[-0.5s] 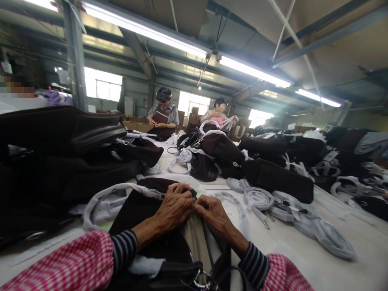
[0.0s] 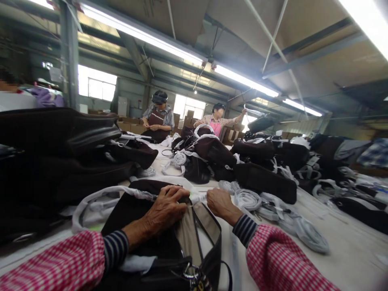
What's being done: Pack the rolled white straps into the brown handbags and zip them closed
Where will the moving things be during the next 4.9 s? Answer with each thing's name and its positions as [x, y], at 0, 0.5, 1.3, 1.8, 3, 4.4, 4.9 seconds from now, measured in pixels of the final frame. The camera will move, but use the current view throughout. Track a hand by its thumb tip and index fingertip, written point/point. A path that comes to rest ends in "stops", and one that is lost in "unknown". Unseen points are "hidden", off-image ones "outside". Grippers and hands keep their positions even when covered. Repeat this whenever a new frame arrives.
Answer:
dark brown handbag with wrapped handles and leopard charm: [161, 245] [159, 242] [159, 249] [157, 246] [156, 248] [160, 249] [160, 237]
left hand: [183, 210]/[184, 212] [181, 209]/[182, 212] [180, 208]/[181, 212] [182, 208]/[181, 211] [179, 205]/[178, 207] [177, 208]/[179, 212] [183, 213]/[183, 219]
right hand: [210, 198]/[212, 201] [204, 196]/[204, 199] [187, 211]/[182, 207] [191, 207]/[191, 212] [193, 219]/[194, 224] [189, 221]/[190, 226] [193, 218]/[191, 217]

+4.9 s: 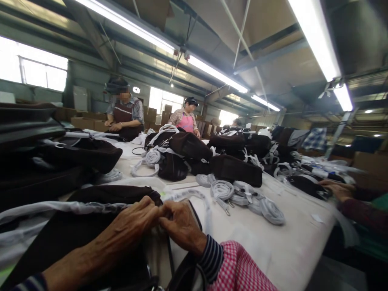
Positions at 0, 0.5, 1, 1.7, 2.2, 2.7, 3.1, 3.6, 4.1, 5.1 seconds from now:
dark brown handbag with wrapped handles and leopard charm: [118, 255] [118, 257] [117, 260] [114, 262] [115, 264] [114, 267] [115, 264] [116, 266] [117, 269] [119, 265]
rolled white strap with metal clasps: [222, 190] [222, 190] [222, 190] [220, 191] [201, 190] [180, 203] [182, 203] [180, 205] [183, 206] [186, 206]
left hand: [151, 219]/[151, 225] [159, 219]/[156, 225] [158, 226]/[153, 234] [156, 216]/[153, 223] [156, 217]/[154, 223] [156, 215]/[153, 220] [157, 210]/[152, 217] [155, 217]/[152, 219] [158, 215]/[150, 222] [153, 218]/[150, 222]
right hand: [162, 222]/[159, 221] [157, 220]/[159, 219] [196, 191]/[194, 191] [225, 195]/[219, 196] [198, 195]/[202, 191] [172, 227]/[162, 223] [163, 213]/[162, 214] [162, 213]/[163, 216] [165, 209]/[165, 215] [160, 217]/[157, 220]

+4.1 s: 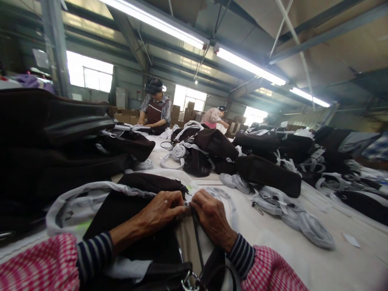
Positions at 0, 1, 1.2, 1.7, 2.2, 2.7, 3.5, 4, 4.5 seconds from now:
left hand: [188, 207]/[180, 212] [183, 208]/[180, 212] [183, 209]/[180, 213] [184, 210]/[180, 213] [181, 214]/[182, 213] [185, 198]/[183, 203] [183, 204]/[179, 212] [182, 210]/[188, 217] [182, 213]/[184, 216]
right hand: [193, 202]/[193, 208] [189, 209]/[186, 211] [191, 208]/[190, 211] [197, 208]/[189, 207] [196, 213]/[191, 215] [190, 214]/[190, 215] [198, 204]/[196, 206] [194, 210]/[195, 208] [193, 212]/[192, 213]

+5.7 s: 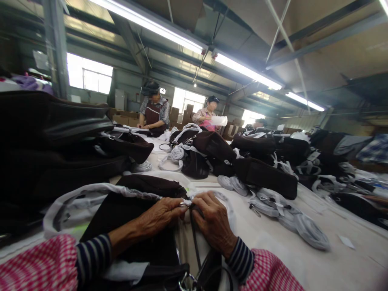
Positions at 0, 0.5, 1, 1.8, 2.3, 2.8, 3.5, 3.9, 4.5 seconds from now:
dark brown handbag with wrapped handles and leopard charm: [153, 247] [153, 246] [152, 247] [152, 250] [153, 250] [149, 250] [141, 248] [143, 248] [148, 250]
rolled white strap with metal clasps: [213, 204] [213, 203] [212, 204] [212, 206] [213, 205] [210, 205] [204, 209] [205, 207] [207, 207]
left hand: [187, 208]/[180, 217] [188, 208]/[183, 218] [176, 210]/[181, 217] [185, 219]/[185, 222] [187, 218]/[181, 224] [171, 208]/[183, 209] [173, 177]/[177, 186] [180, 188]/[183, 196] [176, 209]/[180, 211]
right hand: [195, 209]/[191, 205] [194, 207]/[189, 204] [192, 210]/[187, 209] [191, 220]/[180, 219] [191, 213]/[188, 219] [189, 202]/[186, 209] [170, 206]/[169, 208] [175, 210]/[170, 210] [177, 205]/[180, 208]

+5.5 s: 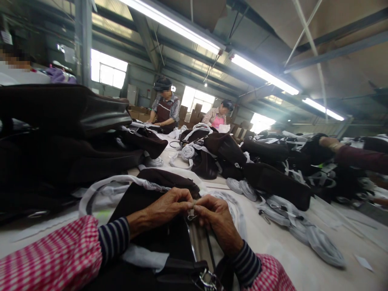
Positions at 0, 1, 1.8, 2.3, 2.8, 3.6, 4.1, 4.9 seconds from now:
dark brown handbag with wrapped handles and leopard charm: [167, 241] [166, 242] [166, 244] [164, 230] [162, 219] [151, 246] [150, 253] [151, 255]
rolled white strap with metal clasps: [222, 207] [223, 208] [222, 207] [217, 205] [221, 209] [222, 211] [222, 203] [215, 215]
right hand: [195, 206]/[196, 211] [190, 209]/[193, 217] [220, 219]/[209, 205] [211, 209]/[205, 202] [202, 231]/[202, 212] [209, 219]/[216, 220] [223, 206]/[219, 193] [212, 200]/[212, 205]

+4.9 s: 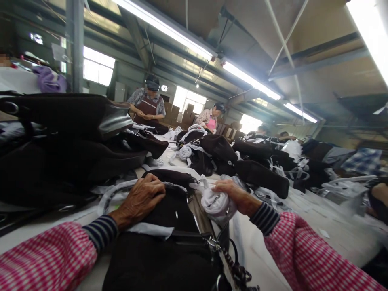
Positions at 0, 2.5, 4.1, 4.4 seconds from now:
dark brown handbag with wrapped handles and leopard charm: [167, 236] [177, 224] [210, 102] [198, 128]
rolled white strap with metal clasps: [216, 201] [202, 211] [217, 109] hidden
left hand: [165, 194]/[163, 199] [162, 176]/[158, 172] unknown
right hand: [214, 190]/[214, 194] [201, 186]/[196, 197] [220, 103]/[223, 105] [179, 139]/[179, 141]

